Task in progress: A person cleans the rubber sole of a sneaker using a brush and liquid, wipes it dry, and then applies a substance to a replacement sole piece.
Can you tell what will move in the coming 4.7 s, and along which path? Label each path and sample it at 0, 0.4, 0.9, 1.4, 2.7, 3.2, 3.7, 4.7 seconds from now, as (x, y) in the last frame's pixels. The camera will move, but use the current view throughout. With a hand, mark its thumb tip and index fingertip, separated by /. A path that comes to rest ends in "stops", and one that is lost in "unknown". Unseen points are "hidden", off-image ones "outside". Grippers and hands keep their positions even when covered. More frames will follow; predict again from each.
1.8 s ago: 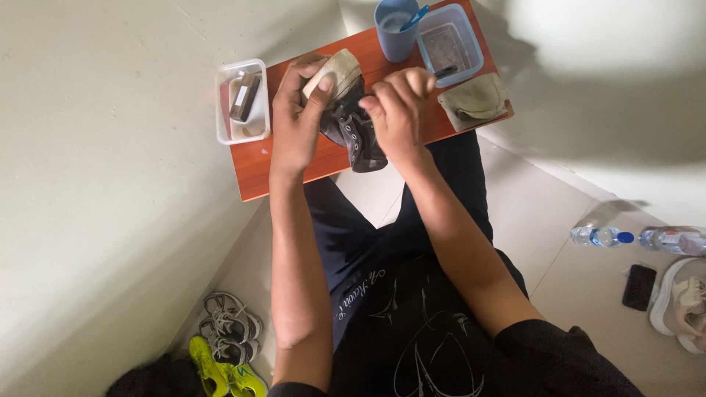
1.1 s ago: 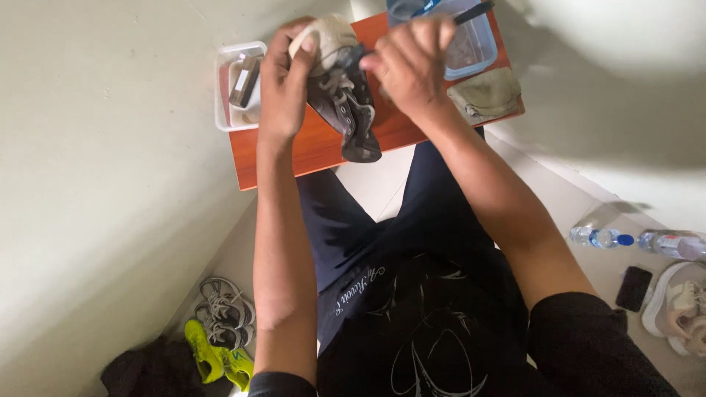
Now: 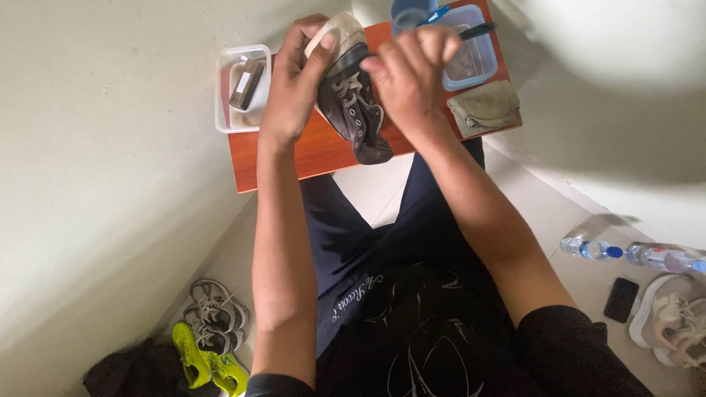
dark sneaker with white rubber toe and sole: (349, 88) (345, 92) (377, 117) (382, 137) (355, 145) (357, 139) (359, 133) (353, 133)
black toothbrush: (417, 47) (418, 47) (442, 89) (449, 111) (418, 139) (419, 127) (420, 111) (415, 116)
left hand: (328, 42)/(333, 30) (323, 47)/(327, 33) (387, 108)/(363, 78) (397, 151)/(378, 119) (362, 153)/(327, 119) (394, 172)/(334, 121) (394, 163)/(340, 132) (375, 158)/(328, 134)
right hand: (356, 65)/(377, 57) (371, 59)/(388, 55) (416, 72)/(426, 98) (409, 91)/(435, 132) (388, 132)/(393, 146) (399, 117)/(409, 144) (377, 102)/(404, 131) (376, 108)/(396, 136)

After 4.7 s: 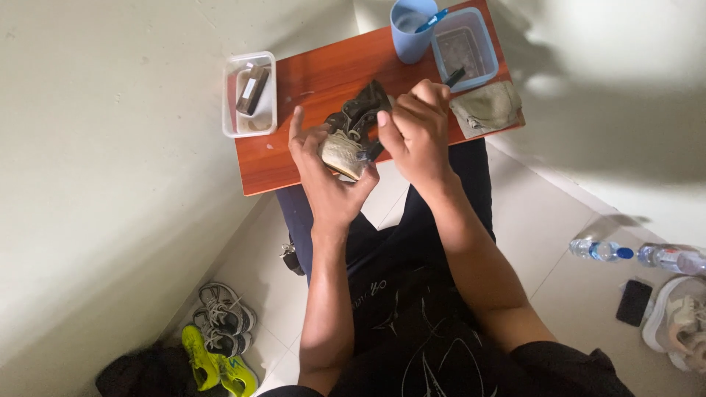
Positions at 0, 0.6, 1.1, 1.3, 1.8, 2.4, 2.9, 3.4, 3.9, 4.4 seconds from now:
black toothbrush: (415, 115) (403, 125) (418, 120) (407, 131) (420, 116) (410, 125) (430, 110) (417, 107) (409, 115) (401, 117)
left hand: (375, 156)/(329, 133) (381, 149)/(330, 134) (380, 165)/(341, 146) (385, 164)/(341, 144) (376, 156)/(334, 130) (382, 152)/(335, 128) (381, 160)/(340, 121) (393, 140)/(350, 105) (361, 151)/(318, 108) (379, 149)/(320, 115)
right hand: (376, 107)/(396, 135) (365, 127)/(389, 149) (379, 111)/(408, 137) (357, 140)/(385, 160) (376, 117)/(401, 139) (362, 129)/(386, 152) (386, 99)/(402, 129) (373, 91)/(394, 124) (374, 96)/(391, 125) (367, 107)/(379, 135)

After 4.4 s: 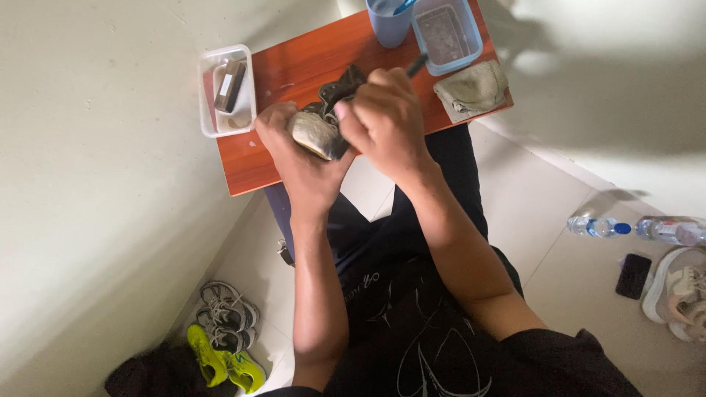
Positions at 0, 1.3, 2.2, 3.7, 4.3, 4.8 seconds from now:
dark sneaker with white rubber toe and sole: (327, 117) (331, 135) (320, 124) (353, 134) (346, 124) (342, 124)
black toothbrush: (379, 105) (373, 114) (372, 112) (408, 103) stops
left hand: (360, 139)/(296, 108) (350, 158)/(316, 131) (345, 142)/(291, 122) (380, 163)/(349, 121) (369, 154)/(333, 116) (362, 154)/(327, 124)
right hand: (343, 96)/(358, 124) (345, 88)/(365, 127) (322, 115)/(356, 139) (354, 94)/(376, 122) (352, 97)/(377, 127) (359, 95)/(394, 124)

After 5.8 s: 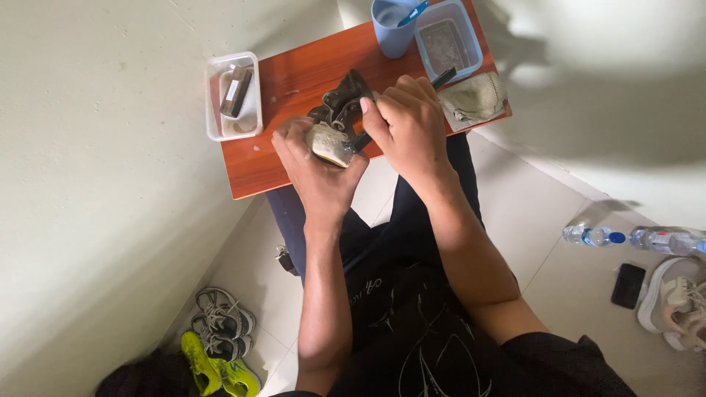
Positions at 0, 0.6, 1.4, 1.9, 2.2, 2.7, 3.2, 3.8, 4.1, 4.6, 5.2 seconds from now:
dark sneaker with white rubber toe and sole: (338, 122) (333, 123) (337, 124) (344, 126) (346, 126) (343, 128) (326, 124) (325, 131) (331, 130) (320, 139) (333, 144)
black toothbrush: (403, 109) (394, 111) (400, 110) (404, 108) (400, 110) (398, 112) (390, 114) (388, 115) (384, 102) (380, 89) (397, 93)
left hand: (357, 152)/(315, 125) (360, 143)/(308, 126) (356, 150)/(315, 130) (361, 157)/(319, 121) (363, 158)/(322, 120) (358, 159)/(317, 120) (332, 140)/(297, 94) (324, 140)/(302, 91) (324, 144)/(307, 107) (332, 138)/(296, 121) (355, 154)/(318, 132)
right hand: (357, 97)/(386, 127) (350, 104)/(374, 134) (358, 95)/(379, 128) (367, 96)/(387, 123) (362, 100)/(380, 128) (364, 98)/(383, 124) (363, 92)/(380, 129) (363, 90)/(376, 130) (361, 82)/(369, 105) (354, 69)/(367, 94) (370, 75)/(382, 101)

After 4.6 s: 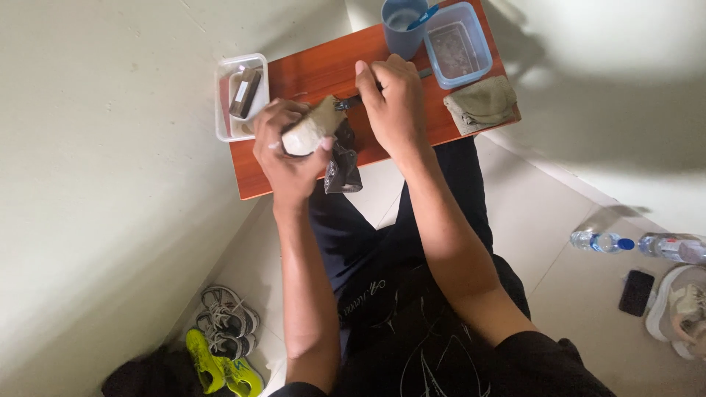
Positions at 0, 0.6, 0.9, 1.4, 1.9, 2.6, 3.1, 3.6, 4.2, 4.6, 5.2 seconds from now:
dark sneaker with white rubber toe and sole: (324, 138) (338, 143) (337, 142) (341, 143) (339, 143) (340, 142) (338, 140) (336, 141) (339, 142) (348, 142) (341, 142)
black toothbrush: (385, 88) (402, 92) (397, 102) (402, 98) (397, 108) (400, 103) (388, 107) (401, 101) (404, 106) (411, 112) (403, 109)
left hand: (337, 137)/(302, 120) (360, 152)/(323, 130) (359, 152)/(321, 130) (363, 153)/(326, 130) (362, 152)/(324, 129) (366, 150)/(325, 125) (360, 145)/(320, 128) (359, 146)/(319, 127) (366, 148)/(323, 129) (379, 153)/(344, 126) (369, 153)/(328, 129)
right hand: (359, 69)/(372, 94) (374, 75)/(387, 101) (368, 87)/(385, 111) (378, 79)/(388, 102) (365, 92)/(382, 115) (358, 95)/(374, 119) (362, 88)/(376, 114) (375, 81)/(385, 108) (370, 90)/(388, 119) (365, 98)/(385, 127) (360, 96)/(382, 125)

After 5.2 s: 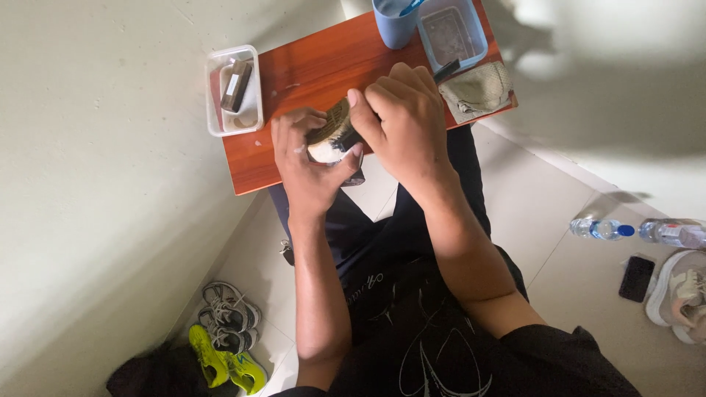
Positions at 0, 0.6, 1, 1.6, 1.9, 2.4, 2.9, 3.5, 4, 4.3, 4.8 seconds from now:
dark sneaker with white rubber toe and sole: (335, 138) (327, 137) (325, 136) (334, 135) (339, 134) (341, 133) (349, 133) (353, 133) (343, 137) (338, 139) (337, 140)
black toothbrush: (398, 104) (385, 102) (385, 98) (402, 95) (403, 94) (406, 97) (415, 98) (431, 93) (413, 100) (401, 105) (393, 102)
left hand: (364, 149)/(322, 125) (349, 146)/(307, 124) (349, 141)/(306, 121) (357, 139)/(315, 119) (358, 145)/(321, 120) (369, 146)/(326, 119) (378, 144)/(338, 120) (378, 149)/(339, 124) (368, 151)/(329, 126) (363, 149)/(322, 128) (361, 147)/(319, 128)
right hand: (354, 90)/(377, 120) (351, 88)/(371, 115) (355, 86)/(373, 114) (368, 79)/(382, 109) (362, 85)/(382, 116) (360, 86)/(379, 119) (366, 87)/(387, 121) (391, 69)/(409, 104) (372, 81)/(389, 115) (360, 89)/(382, 123) (365, 83)/(377, 116)

